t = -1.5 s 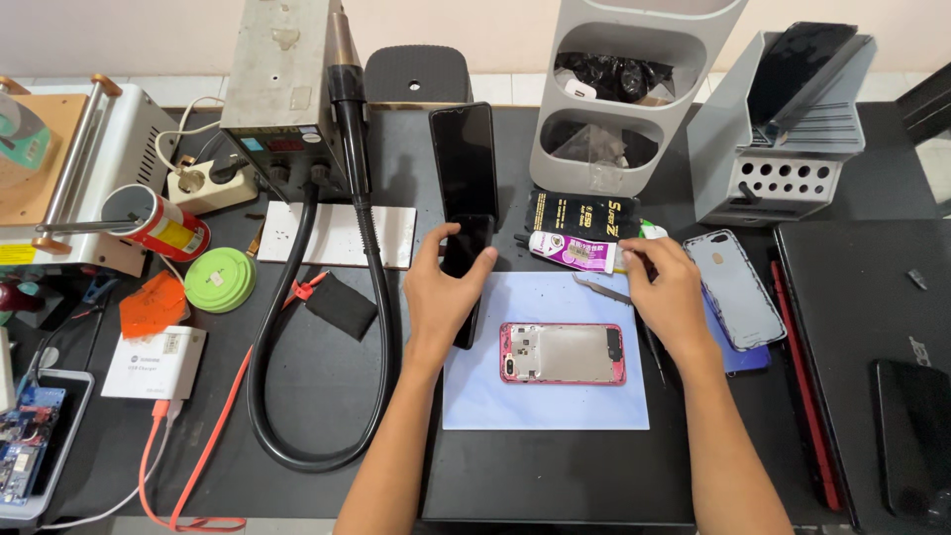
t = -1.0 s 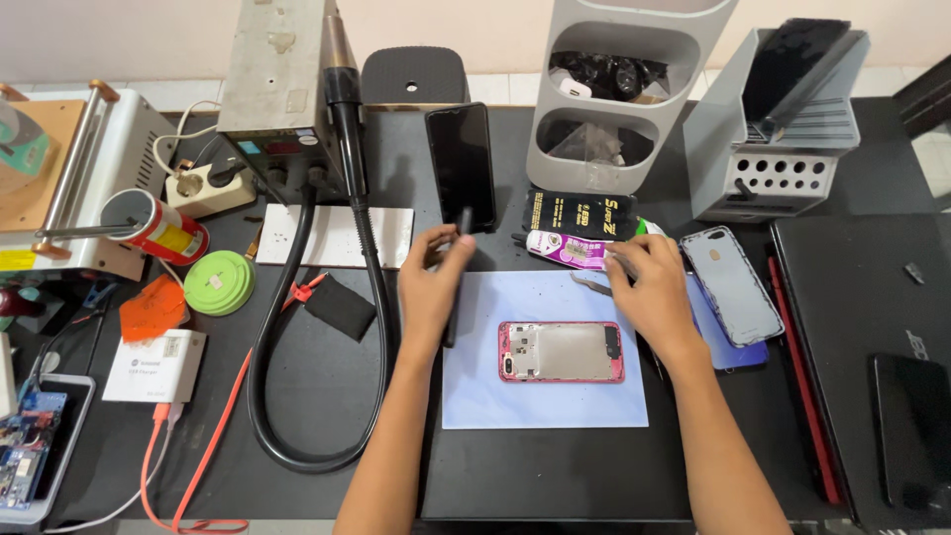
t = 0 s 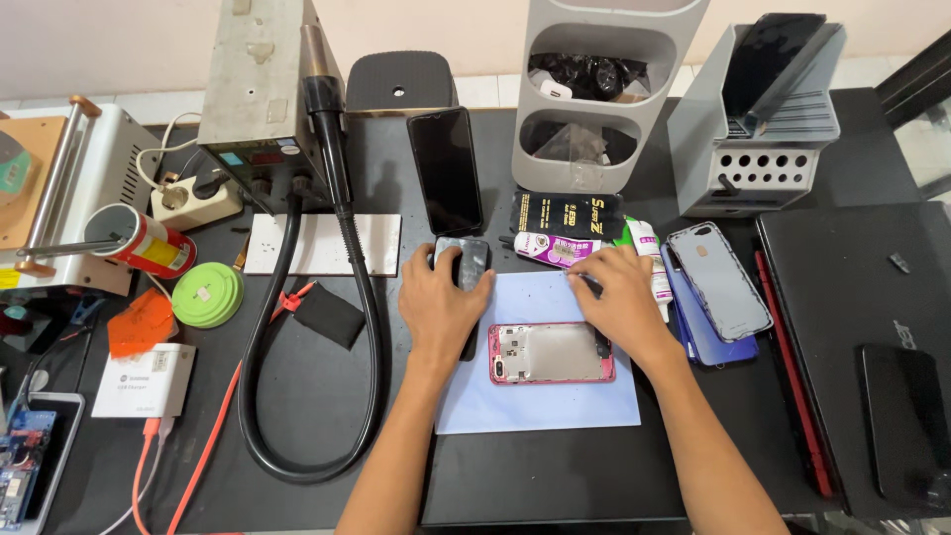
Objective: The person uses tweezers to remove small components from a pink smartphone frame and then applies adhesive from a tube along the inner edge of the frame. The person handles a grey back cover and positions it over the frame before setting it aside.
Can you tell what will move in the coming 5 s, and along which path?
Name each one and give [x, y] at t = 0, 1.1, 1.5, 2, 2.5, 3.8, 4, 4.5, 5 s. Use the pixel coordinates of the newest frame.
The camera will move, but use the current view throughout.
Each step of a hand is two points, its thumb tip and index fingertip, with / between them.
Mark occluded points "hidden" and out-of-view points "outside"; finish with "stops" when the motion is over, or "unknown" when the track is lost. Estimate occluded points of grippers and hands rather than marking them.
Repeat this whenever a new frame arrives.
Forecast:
black phone screen panel: [461, 294] [437, 292] stops
grey phone back cover: [719, 281] [719, 281] [719, 281] [719, 281] [719, 281] [719, 281] [719, 281] [701, 258] [578, 269]
metal tweezers: [591, 282] [574, 292] [621, 269] [581, 282] [589, 303] [594, 282] [606, 282] [603, 298] hidden
left hand: [488, 274]/[453, 247] [535, 289]/[534, 281] [478, 258]/[488, 264] [469, 245]/[481, 270] [422, 245]/[438, 246] [576, 382]/[561, 311] [572, 363]/[555, 310] [520, 298]/[531, 289] [536, 284]/[529, 265]
right hand: [570, 282]/[573, 277] [547, 294]/[553, 284] [591, 263]/[596, 255] [565, 282]/[577, 271] [677, 246]/[681, 241] [582, 285]/[592, 280] [589, 281]/[604, 280] [669, 256]/[702, 234] [559, 291]/[576, 251]

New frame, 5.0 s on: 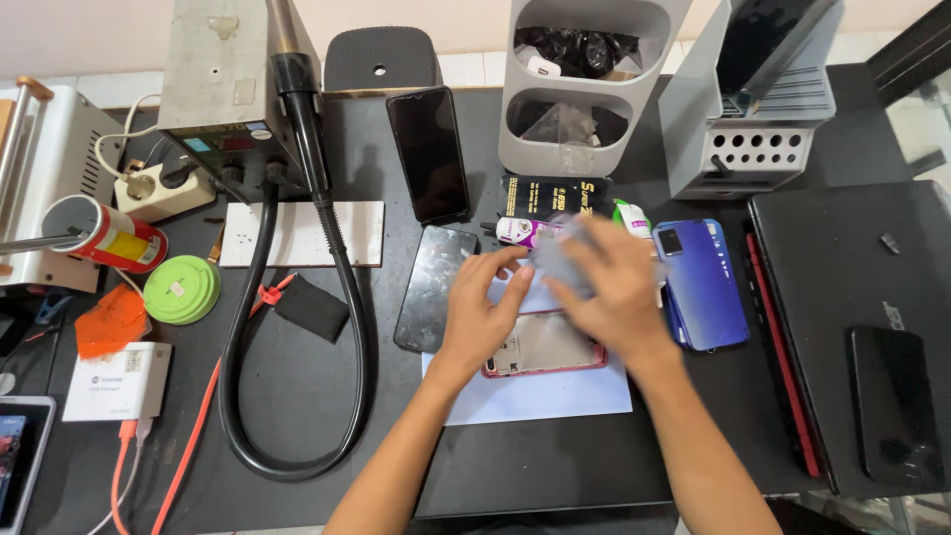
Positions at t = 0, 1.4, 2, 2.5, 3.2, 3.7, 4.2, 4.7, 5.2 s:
grey phone back cover: [572, 260] [521, 272] [515, 261] [517, 277] [519, 291] [520, 295] [523, 299] [523, 301] [517, 296]
left hand: [529, 275]/[522, 255] [481, 238]/[477, 217] [502, 251]/[505, 238] [508, 253]/[515, 248] [524, 262]/[522, 261] [525, 265]/[517, 268] [528, 272]/[525, 274] [528, 272]/[525, 275] [520, 266]/[520, 264]
right hand: [552, 280]/[569, 240] [563, 270]/[562, 268] [554, 273]/[554, 270] [549, 280]/[550, 279] [551, 273]/[551, 274] [558, 268]/[557, 271] [548, 267]/[551, 272] [556, 262]/[566, 271] [567, 255]/[574, 252]

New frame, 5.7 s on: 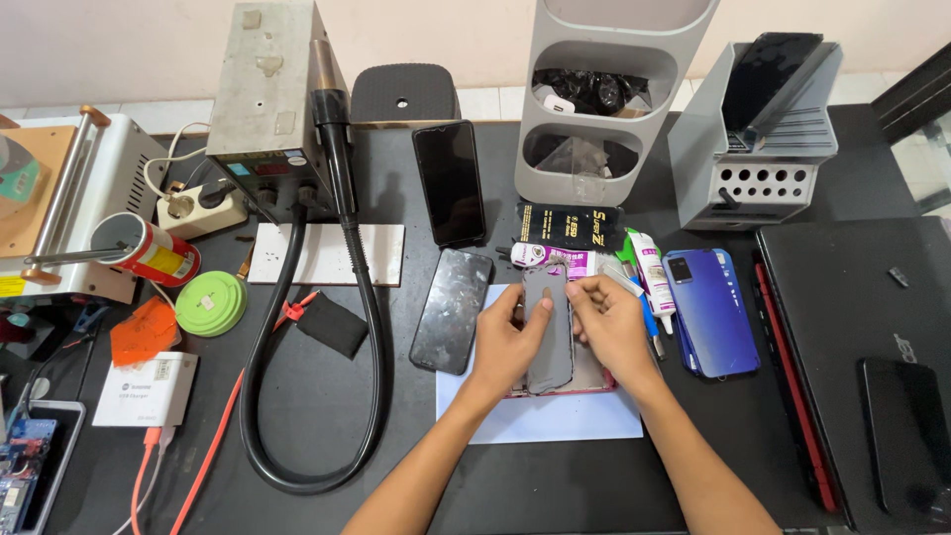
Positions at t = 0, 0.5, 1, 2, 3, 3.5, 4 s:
right hand: [571, 290]/[568, 296] [580, 284]/[577, 291] [599, 275]/[598, 276] [572, 288]/[572, 291] [578, 304]/[585, 300] [647, 275]/[649, 290] [572, 297]/[572, 291]

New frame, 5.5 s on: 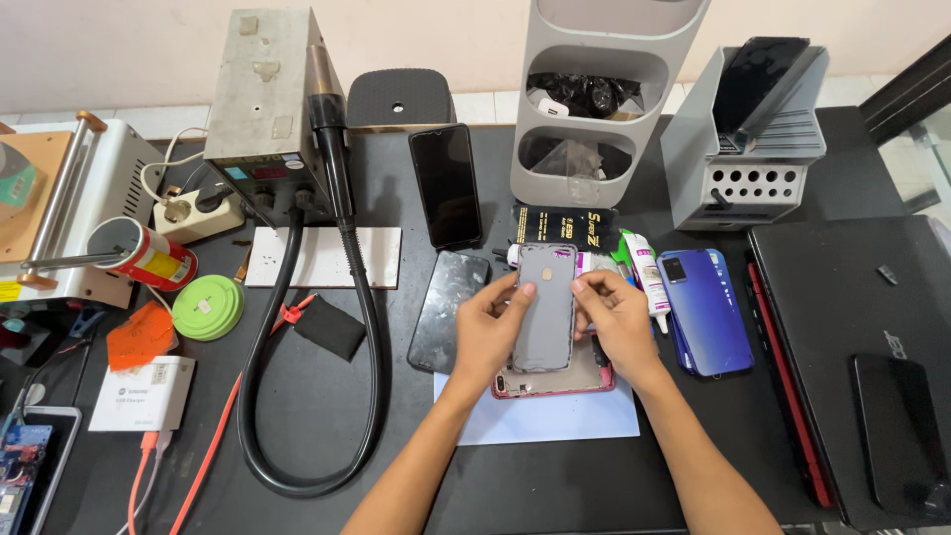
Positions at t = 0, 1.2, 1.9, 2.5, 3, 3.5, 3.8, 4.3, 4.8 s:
grey phone back cover: [544, 308] [585, 256] [541, 284] [484, 248] [515, 259] [539, 265] stops
white adhesive tube with white nozzle: [646, 278] [646, 278] [646, 278] [642, 262] [638, 258] [640, 257] [648, 244] [602, 265] [596, 272]
left hand: [530, 288]/[527, 275] [468, 260]/[474, 250] [506, 279]/[504, 281] [437, 258]/[443, 246] [477, 270]/[474, 257] [506, 287]/[487, 249] [502, 285]/[486, 249] [560, 324]/[542, 291] [542, 319]/[528, 285]
right hand: [576, 287]/[572, 292] [609, 267]/[604, 255] [579, 282]/[580, 265] [631, 265]/[653, 245] [671, 252]/[671, 242] [632, 272]/[649, 247] [643, 258]/[668, 225] [620, 264]/[623, 237] [602, 269]/[591, 256]

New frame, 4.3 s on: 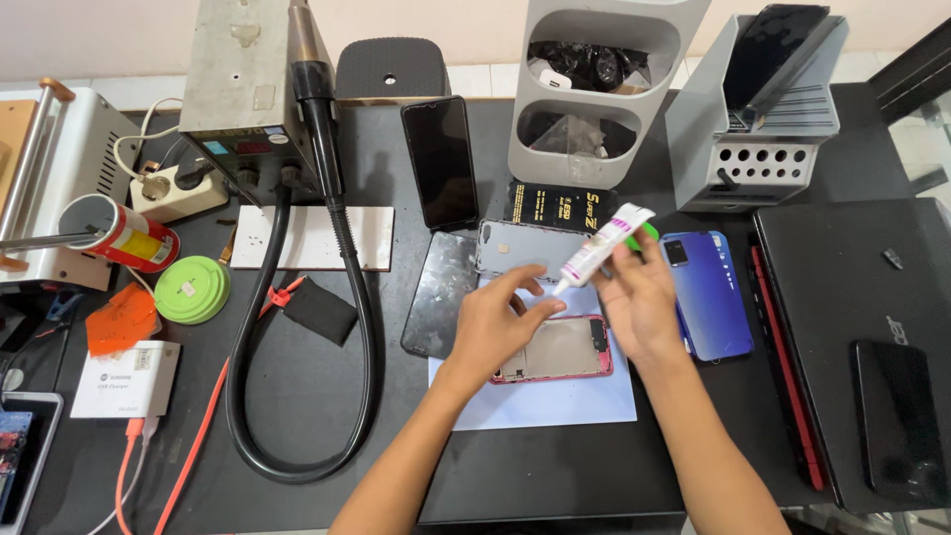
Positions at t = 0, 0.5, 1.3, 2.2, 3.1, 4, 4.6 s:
white adhesive tube with white nozzle: [602, 247] [596, 254] [656, 242] [628, 250] [592, 260] [567, 292] [562, 292]
pink smartphone frame: [551, 349] [551, 349] [549, 328] [561, 329] [551, 336] stops
left hand: [558, 307]/[541, 273] [540, 302]/[526, 267] [548, 367]/[553, 316] [559, 328]/[546, 303] [533, 280]/[525, 279] [427, 227]/[447, 235] [421, 228]/[445, 240]
right hand: [620, 246]/[624, 218] [603, 251]/[591, 237] [674, 232]/[650, 225] [632, 245]/[617, 241] [596, 267]/[583, 242] [557, 297]/[559, 280] [561, 286]/[553, 280]

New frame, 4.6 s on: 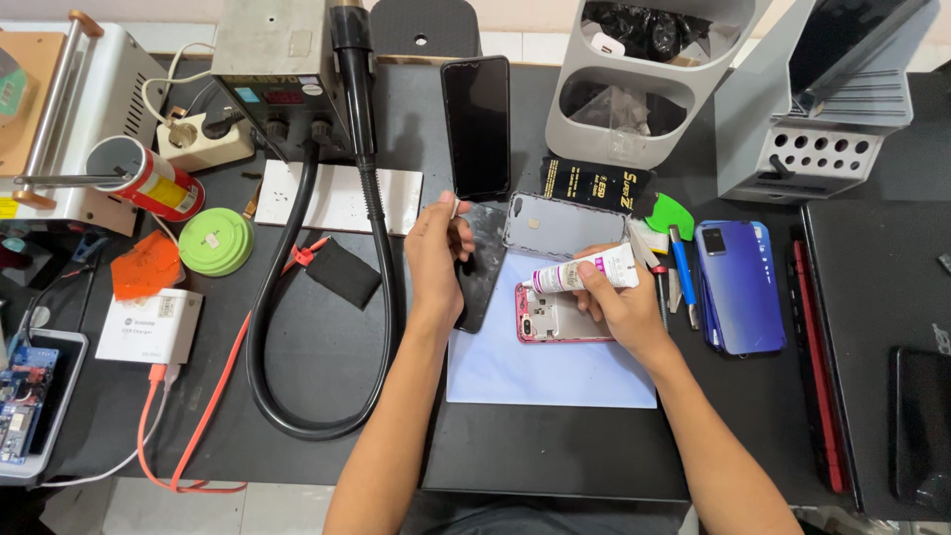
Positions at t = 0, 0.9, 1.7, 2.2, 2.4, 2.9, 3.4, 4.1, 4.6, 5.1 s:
white adhesive tube with white nozzle: [585, 273] [582, 276] [581, 276] [581, 276] [581, 276] [582, 278] [581, 282] [581, 288] [580, 292] [578, 297]
left hand: [447, 197]/[470, 212] [449, 197]/[470, 212] [452, 196]/[473, 212] [452, 196]/[473, 212] [452, 196]/[473, 212] [452, 195]/[473, 211] [527, 250]/[518, 266] [544, 274]/[535, 275] [546, 279]/[537, 283] [546, 278]/[538, 282]
right hand: [585, 268]/[577, 262] [583, 268]/[573, 267] [582, 268]/[572, 270] [581, 267]/[569, 271] [582, 268]/[571, 270] [581, 269]/[571, 271] [582, 272]/[572, 274] [583, 280]/[573, 280] [581, 285]/[571, 287] [578, 288]/[570, 292]

